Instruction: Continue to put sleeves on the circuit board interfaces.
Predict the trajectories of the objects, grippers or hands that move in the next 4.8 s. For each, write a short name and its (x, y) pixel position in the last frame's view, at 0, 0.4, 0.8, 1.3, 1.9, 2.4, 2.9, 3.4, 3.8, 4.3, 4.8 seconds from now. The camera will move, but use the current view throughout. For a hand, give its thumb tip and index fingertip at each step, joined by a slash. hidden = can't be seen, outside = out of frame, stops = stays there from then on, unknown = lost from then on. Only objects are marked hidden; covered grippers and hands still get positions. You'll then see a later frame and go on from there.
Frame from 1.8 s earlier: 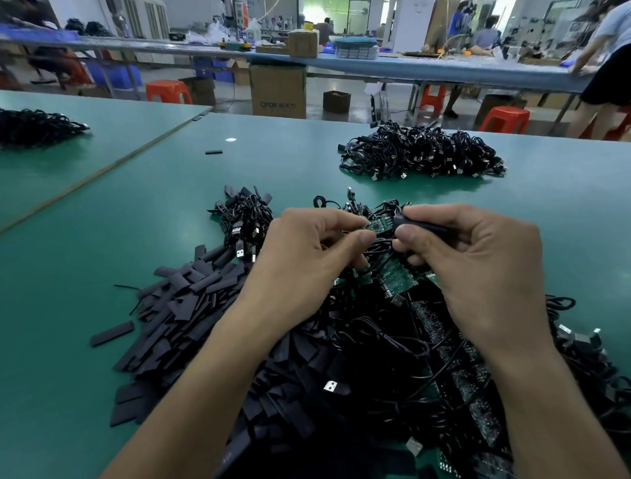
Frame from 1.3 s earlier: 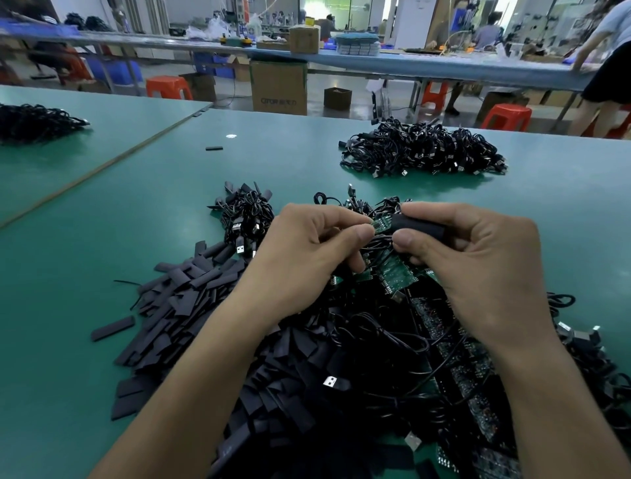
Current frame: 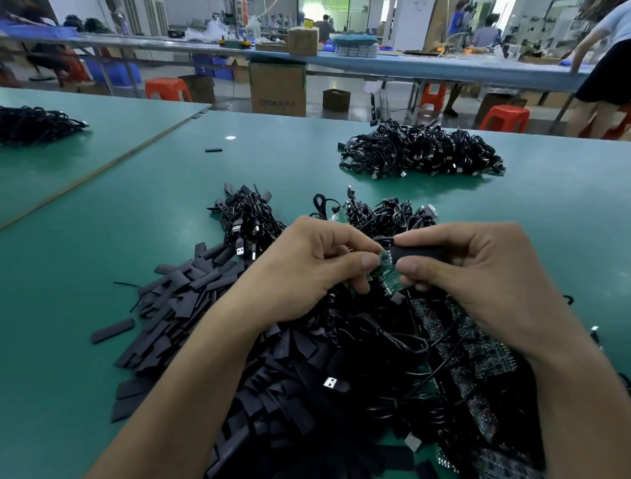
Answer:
black USB cable with small circuit board: (385, 258) (384, 248) (380, 244) (379, 247) (381, 247) (383, 246) (377, 248) (378, 248) (371, 230) (374, 231) (389, 239)
black heat-shrink sleeve: (417, 254) (413, 249) (413, 244) (409, 249) (409, 248) (412, 248) (407, 251) (404, 250) (391, 217) (391, 216) (411, 209)
left hand: (376, 256)/(385, 256) (385, 251)/(364, 247) (372, 254)/(373, 240) (371, 251)/(374, 238) (369, 251)/(377, 245) (374, 250)/(380, 245) (363, 248)/(372, 248) (369, 252)/(372, 245) (370, 239)/(367, 224) (376, 238)/(369, 220) (400, 273)/(382, 236)
right hand: (402, 272)/(394, 239) (398, 262)/(390, 234) (395, 249)/(394, 229) (392, 257)/(389, 231) (396, 258)/(391, 232) (394, 254)/(389, 235) (390, 262)/(386, 238) (386, 258)/(383, 234) (397, 216)/(408, 191) (396, 212)/(405, 190) (406, 208)/(423, 178)

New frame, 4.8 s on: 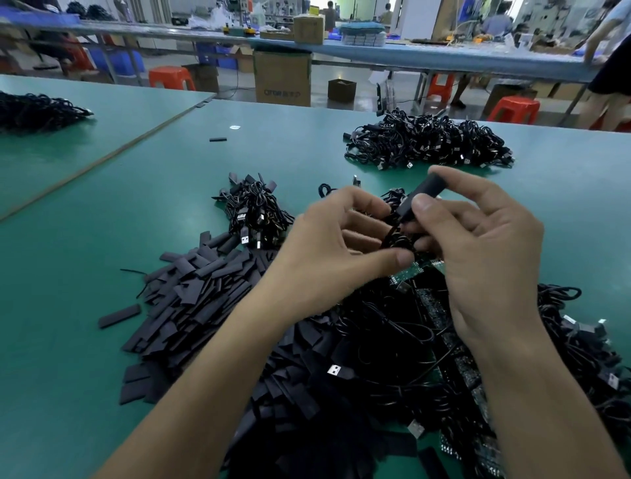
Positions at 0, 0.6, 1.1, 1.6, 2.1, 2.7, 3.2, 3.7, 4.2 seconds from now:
black USB cable with small circuit board: (396, 227) (256, 162) hidden hidden hidden hidden hidden hidden hidden
black heat-shrink sleeve: (420, 197) (260, 133) hidden hidden hidden hidden hidden hidden hidden
green circuit board panel with cables: (486, 342) (486, 342) (486, 342) (431, 231) (420, 226) (411, 246) (415, 252) (440, 264) (465, 277)
black USB cable with small circuit board: hidden hidden hidden hidden hidden (391, 237) (365, 239) (267, 123) (289, 121)
left hand: (407, 262)/(389, 225) (264, 158)/(272, 180) (313, 192)/(318, 180) (372, 211)/(381, 224) (399, 216)/(388, 215) (398, 245)/(387, 252) (383, 205)/(383, 235) (250, 128)/(279, 126) (271, 127)/(281, 132)
right hand: (415, 196)/(433, 166) (427, 233)/(420, 209) (441, 285)/(417, 257) (392, 237)/(405, 202) (395, 231)/(408, 218) (393, 245)/(390, 254) (409, 239)/(401, 250) (402, 242)/(405, 217) (262, 302)/(290, 310)

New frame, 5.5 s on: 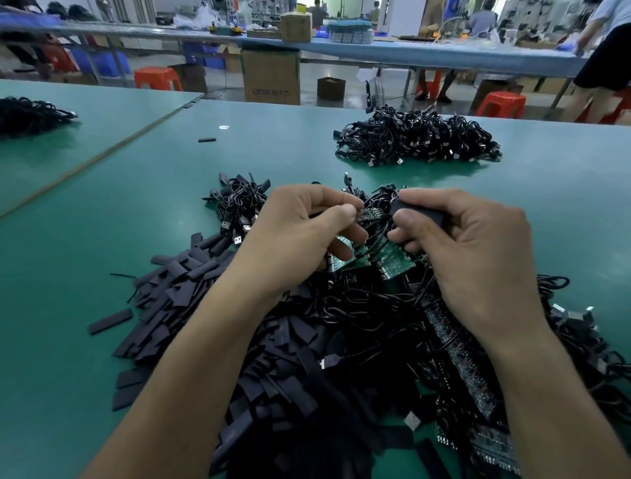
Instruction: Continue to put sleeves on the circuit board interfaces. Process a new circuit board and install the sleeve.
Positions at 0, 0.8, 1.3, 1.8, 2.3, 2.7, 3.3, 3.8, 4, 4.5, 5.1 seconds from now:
black USB cable with small circuit board: (369, 214) (373, 203) (374, 203) (373, 205) (373, 217) (378, 215) (380, 213) (381, 215) (382, 207) (380, 211) (396, 195)
black heat-shrink sleeve: (418, 212) (419, 209) (419, 206) (414, 210) (405, 221) (409, 221) (413, 216) (408, 200) (406, 187) (401, 190) (426, 189)
left hand: (346, 208)/(363, 210) (346, 201)/(366, 202) (348, 201)/(366, 202) (351, 202)/(368, 204) (359, 211)/(376, 212) (370, 207)/(351, 217) (367, 207)/(367, 231) (372, 221)/(378, 238) (376, 215)/(381, 230) (373, 216)/(381, 236) (356, 236)/(353, 250)
right hand: (395, 211)/(397, 185) (392, 202)/(395, 187) (393, 198)/(399, 181) (388, 206)/(393, 186) (382, 227)/(382, 199) (386, 224)/(386, 203) (389, 220)/(389, 200) (399, 199)/(425, 170) (406, 185)/(421, 153) (408, 186)/(418, 154) (440, 184)/(456, 159)

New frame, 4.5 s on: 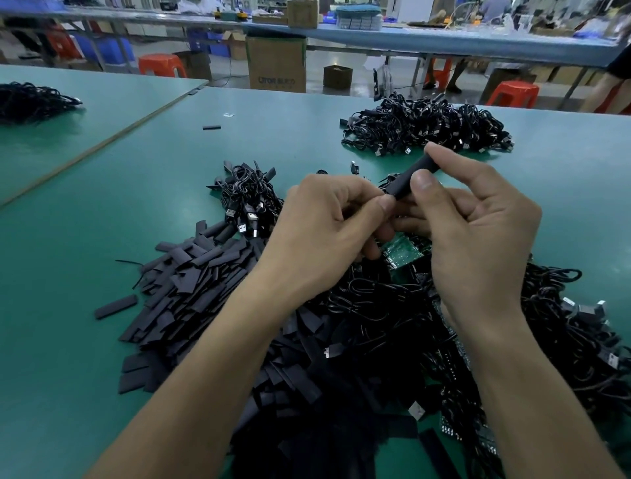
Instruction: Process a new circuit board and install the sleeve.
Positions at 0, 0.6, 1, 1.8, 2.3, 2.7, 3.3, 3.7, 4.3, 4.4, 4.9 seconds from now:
green circuit board panel with cables: hidden hidden hidden (426, 215) (423, 219) (418, 226) (451, 245) (459, 249) (472, 256) stops
black USB cable with small circuit board: (388, 198) (405, 182) (243, 144) hidden hidden hidden hidden hidden hidden hidden hidden
black heat-shrink sleeve: (411, 176) (437, 175) (251, 131) hidden hidden hidden hidden hidden hidden hidden hidden
black USB cable with small circuit board: hidden hidden hidden hidden (394, 214) (396, 213) (225, 130) (254, 123) (298, 112) (327, 132) (362, 184)
left hand: (381, 203)/(389, 224) (362, 224)/(359, 239) (239, 140)/(249, 164) (412, 220)/(393, 223) (398, 223)/(393, 228) (397, 218)/(398, 231) (224, 116)/(238, 146) unknown
right hand: (418, 172)/(430, 138) (452, 171)/(469, 144) (433, 233)/(417, 214) (400, 227)/(405, 187) (405, 224)/(393, 192) (411, 228)/(400, 199) (445, 218)/(454, 214) (440, 228)/(435, 200) (292, 325)/(307, 310) (299, 323)/(305, 312) (418, 175)/(403, 158)

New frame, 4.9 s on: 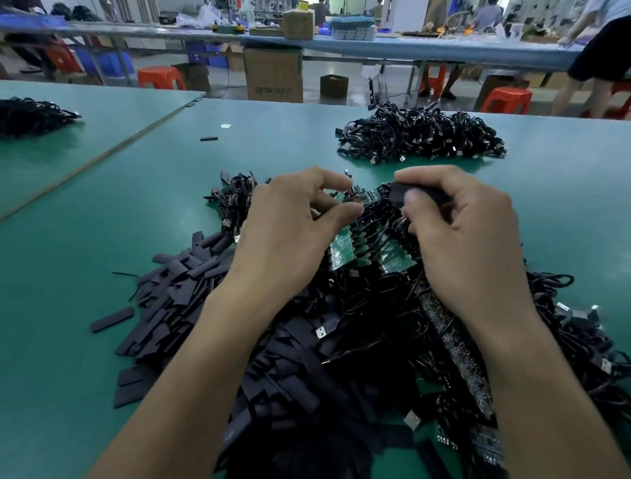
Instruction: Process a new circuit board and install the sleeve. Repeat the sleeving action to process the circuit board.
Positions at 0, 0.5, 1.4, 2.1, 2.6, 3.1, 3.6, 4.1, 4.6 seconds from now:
black USB cable with small circuit board: (353, 196) (357, 188) (300, 125) (335, 198) (367, 209) (375, 211) (376, 211) (378, 212) (378, 221)
black heat-shrink sleeve: (418, 195) (418, 209) hidden hidden hidden hidden hidden hidden hidden
black heat-shrink sleeve: hidden hidden hidden (382, 222) (423, 206) (418, 212) (416, 216) (416, 215) (416, 223)
left hand: (363, 203)/(358, 188) (363, 192)/(358, 186) (287, 131)/(285, 120) (348, 196)/(342, 193) (363, 219)/(357, 211) (367, 219)/(361, 212) (370, 217)/(363, 215) (367, 220)/(365, 217) (370, 231)/(367, 222)
right hand: (406, 187)/(391, 171) (386, 209)/(392, 187) (297, 323)/(297, 320) (376, 225)/(373, 231) (400, 211)/(402, 187) (388, 215)/(397, 186) (386, 217)/(392, 193) (386, 221)/(395, 190) (389, 229)/(387, 197)

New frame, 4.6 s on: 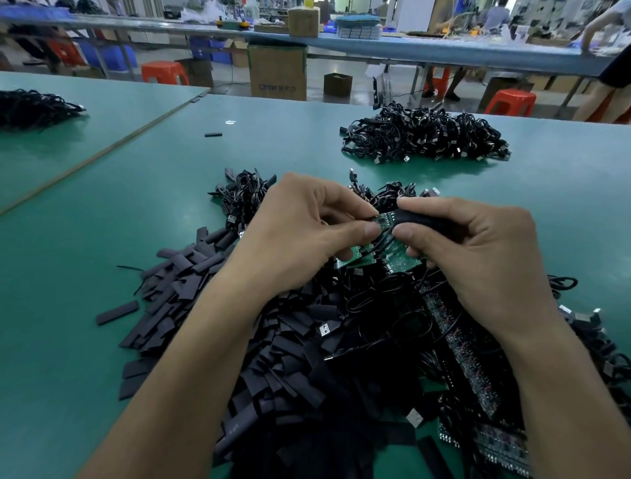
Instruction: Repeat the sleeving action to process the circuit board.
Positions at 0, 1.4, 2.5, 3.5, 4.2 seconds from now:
black USB cable with small circuit board: (385, 220) (383, 229) (379, 213) (292, 161) hidden
black heat-shrink sleeve: (424, 222) (418, 231) (398, 193) (289, 126) hidden
left hand: (377, 230)/(375, 220) (372, 227)/(373, 247) (377, 220)/(381, 237) (296, 179)/(297, 190) (323, 169)/(314, 187)
right hand: (397, 228)/(396, 196) (395, 229)/(390, 213) (404, 186)/(415, 155) (424, 203)/(423, 181) (415, 238)/(406, 199)

